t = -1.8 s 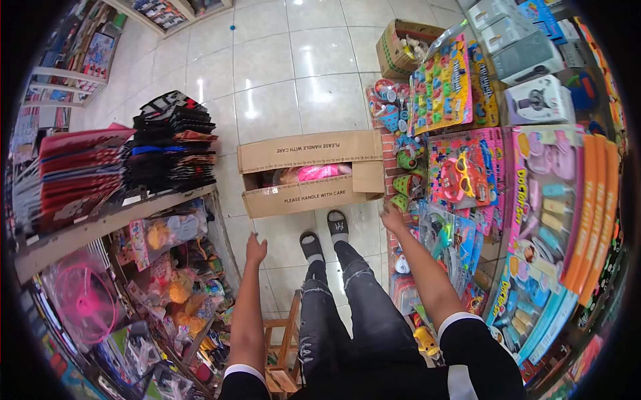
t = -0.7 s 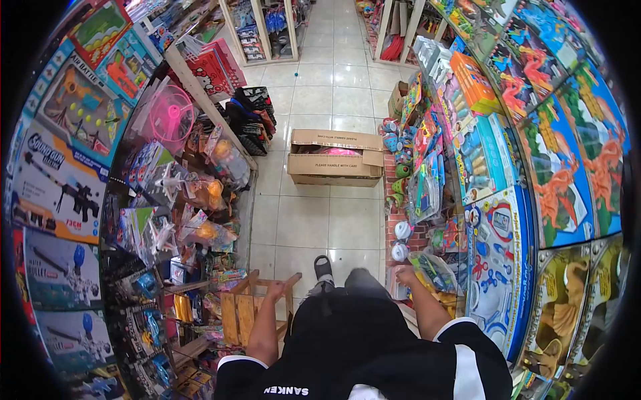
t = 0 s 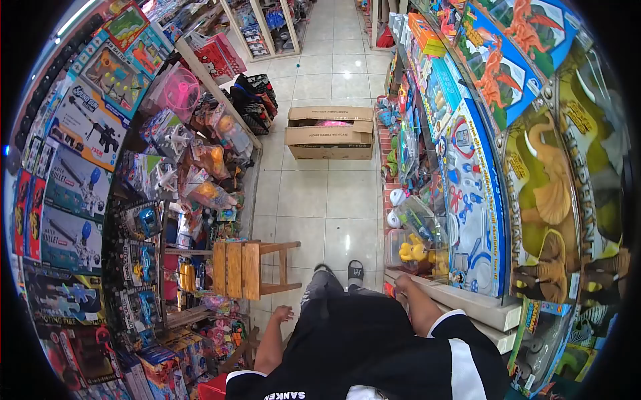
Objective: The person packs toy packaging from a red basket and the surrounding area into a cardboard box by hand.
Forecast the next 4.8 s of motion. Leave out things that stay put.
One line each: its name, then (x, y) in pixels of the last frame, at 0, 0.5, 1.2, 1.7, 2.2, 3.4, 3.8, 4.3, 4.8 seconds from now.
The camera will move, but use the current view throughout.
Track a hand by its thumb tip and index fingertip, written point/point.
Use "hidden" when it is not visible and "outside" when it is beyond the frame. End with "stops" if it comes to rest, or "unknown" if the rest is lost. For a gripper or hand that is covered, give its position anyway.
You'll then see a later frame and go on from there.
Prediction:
empty red plastic basket: (212, 389) (212, 389) (212, 389) (212, 389) (212, 389) (212, 389) (212, 389) (212, 389) outside
left hand: (292, 307)/(293, 309) (288, 313)/(290, 314) (286, 354)/(287, 355) (295, 370)/(297, 370) outside outside outside outside outside
right hand: (391, 282)/(393, 286) (384, 289)/(383, 290) (386, 356)/(385, 356) (375, 374)/(375, 370) (372, 398)/(372, 395) outside outside outside outside/(260, 399)

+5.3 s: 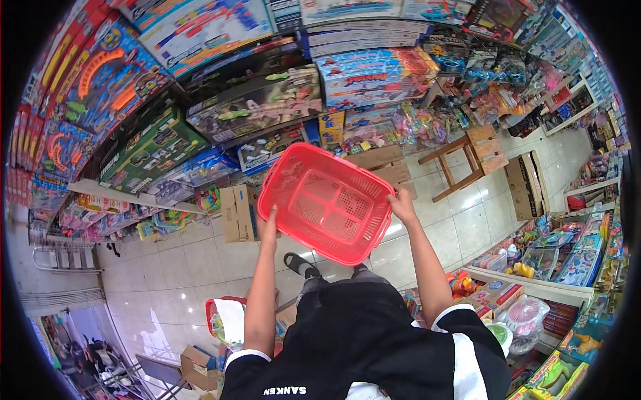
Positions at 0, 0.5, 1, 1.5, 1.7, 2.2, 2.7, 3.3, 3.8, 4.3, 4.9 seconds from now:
empty red plastic basket: (327, 204) (257, 214) (227, 213) stops
red basket of packaged toys: (226, 320) (226, 320) (226, 320) (226, 320) (226, 320) (226, 320) (226, 320) (226, 320) (231, 326) (241, 328) (285, 326)
green apple abacus toy pack: hidden hidden hidden hidden hidden hidden hidden (236, 350) (236, 349) (247, 352) (286, 355)
white-backed green apple abacus toy pack: (231, 318) (231, 318) (231, 318) (231, 318) (231, 318) (231, 318) (231, 318) (231, 318) (238, 317) (248, 318) (295, 306)
left hand: (273, 205)/(269, 202) (208, 236)/(216, 235) (192, 242)/(196, 242) (193, 249)/(201, 247) (200, 258)/(210, 254) (276, 302)/(282, 304) (323, 329)/(326, 326) (290, 357)/(294, 355) (245, 347)/(249, 349) (254, 344)/(257, 346) (301, 344)/(304, 346)
right hand: (389, 196)/(388, 188) (299, 198)/(305, 193) (264, 202)/(266, 193) (260, 207)/(264, 203) (270, 209)/(272, 214) (337, 242)/(346, 244) (349, 236)/(358, 236) (279, 280)/(282, 279) (229, 308)/(236, 299) (241, 313)/(245, 304) (290, 298)/(293, 290)

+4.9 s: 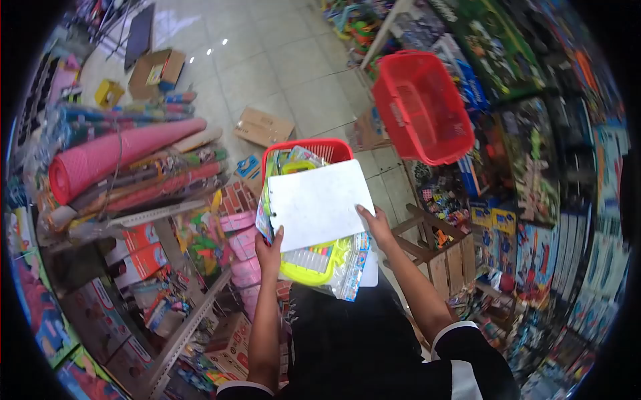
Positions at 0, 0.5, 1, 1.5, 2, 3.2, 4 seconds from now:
red basket of packaged toys: (311, 203) (433, 251) (470, 284) (468, 280) stops
green apple abacus toy pack: (263, 214) (424, 263) (489, 279) (488, 272) stops
white-backed green apple abacus toy pack: (320, 204) (429, 253) (465, 282) (464, 278) (460, 280) (469, 284) (481, 294)
left hand: (281, 230)/(271, 231) (418, 285)/(404, 270) (472, 289)/(463, 279) (476, 287)/(471, 272) (384, 269)/(374, 264) (486, 296)/(485, 290) (480, 298)/(486, 288)
right hand: (360, 208)/(360, 206) (466, 294)/(459, 284) (483, 327)/(477, 318) (482, 323)/(474, 317) (407, 338)/(397, 341) (477, 331)/(482, 331) (470, 321)/(482, 314)

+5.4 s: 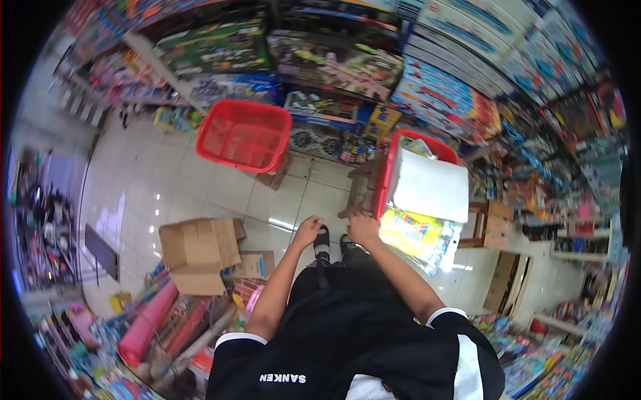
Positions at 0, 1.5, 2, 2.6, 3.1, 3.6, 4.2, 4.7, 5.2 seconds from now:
open brown cardboard box: (198, 255) (198, 255) (193, 251) (198, 252) (238, 285) (318, 322) (394, 337) (515, 281) (539, 241)
left hand: (320, 221)/(320, 221) (215, 286)/(214, 288) (204, 270)/(198, 279) (209, 289)/(202, 290) (253, 334)/(242, 334) (336, 363)/(325, 364) (406, 381)/(394, 384) (495, 353)/(490, 354) (534, 282)/(534, 274)
right hand: (351, 229)/(352, 217) (223, 224)/(224, 221) (207, 219)/(210, 218) (228, 231)/(232, 230) (285, 269)/(285, 263) (382, 314)/(355, 292) (458, 328)/(455, 309) (530, 307)/(544, 281) (542, 285)/(549, 268)

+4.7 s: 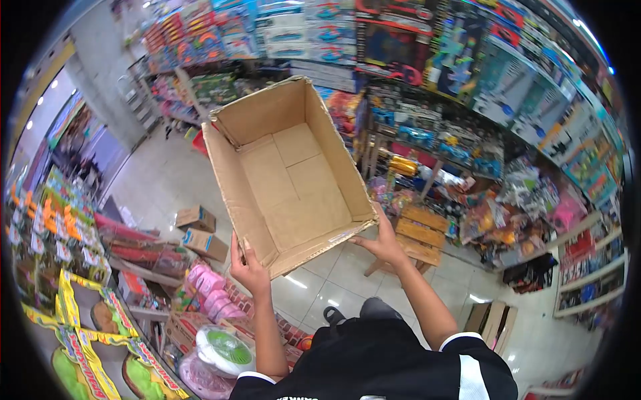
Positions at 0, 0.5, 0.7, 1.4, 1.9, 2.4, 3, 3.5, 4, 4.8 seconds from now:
open brown cardboard box: (290, 176) (435, 212) (445, 226) (437, 232) (436, 226) stops
green apple abacus toy pack: hidden hidden hidden hidden (265, 148) (265, 148) (265, 148) (265, 148) (265, 149) (264, 124)
left hand: (247, 245)/(234, 233) (396, 238)/(392, 224) (411, 245)/(408, 233) (408, 245)/(402, 236) (327, 321)/(321, 324) (305, 331)/(303, 333) (278, 304)/(280, 309) (237, 198)/(238, 198) (250, 160)/(251, 157) (237, 130)/(245, 129)
right hand: (351, 241)/(366, 199) (457, 276)/(471, 256) (459, 285)/(475, 268) (446, 284)/(459, 279) (419, 336)/(422, 342) (393, 295)/(394, 296) (364, 271)/(369, 275) (331, 172)/(330, 171) (258, 144)/(258, 132) (273, 99)/(273, 99)

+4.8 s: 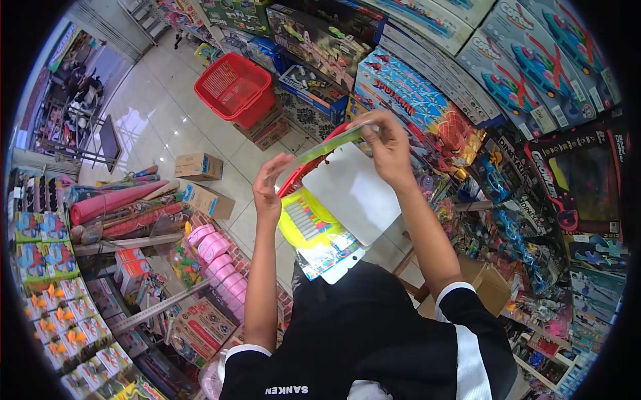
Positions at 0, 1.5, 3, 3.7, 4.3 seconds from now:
green apple abacus toy pack: (320, 151) (284, 247) (387, 310) (402, 319) (423, 320)
white-backed green apple abacus toy pack: (355, 192) (361, 189) (477, 312) (451, 312) (437, 300)
left hand: (268, 193)/(280, 158) (246, 256)/(249, 248) (368, 324)/(371, 314) (390, 332)/(389, 325) (423, 325)/(420, 320)
right hand: (358, 131)/(356, 129) (355, 238)/(363, 214) (485, 338)/(482, 334) (459, 330)/(456, 327) (436, 325)/(436, 323)

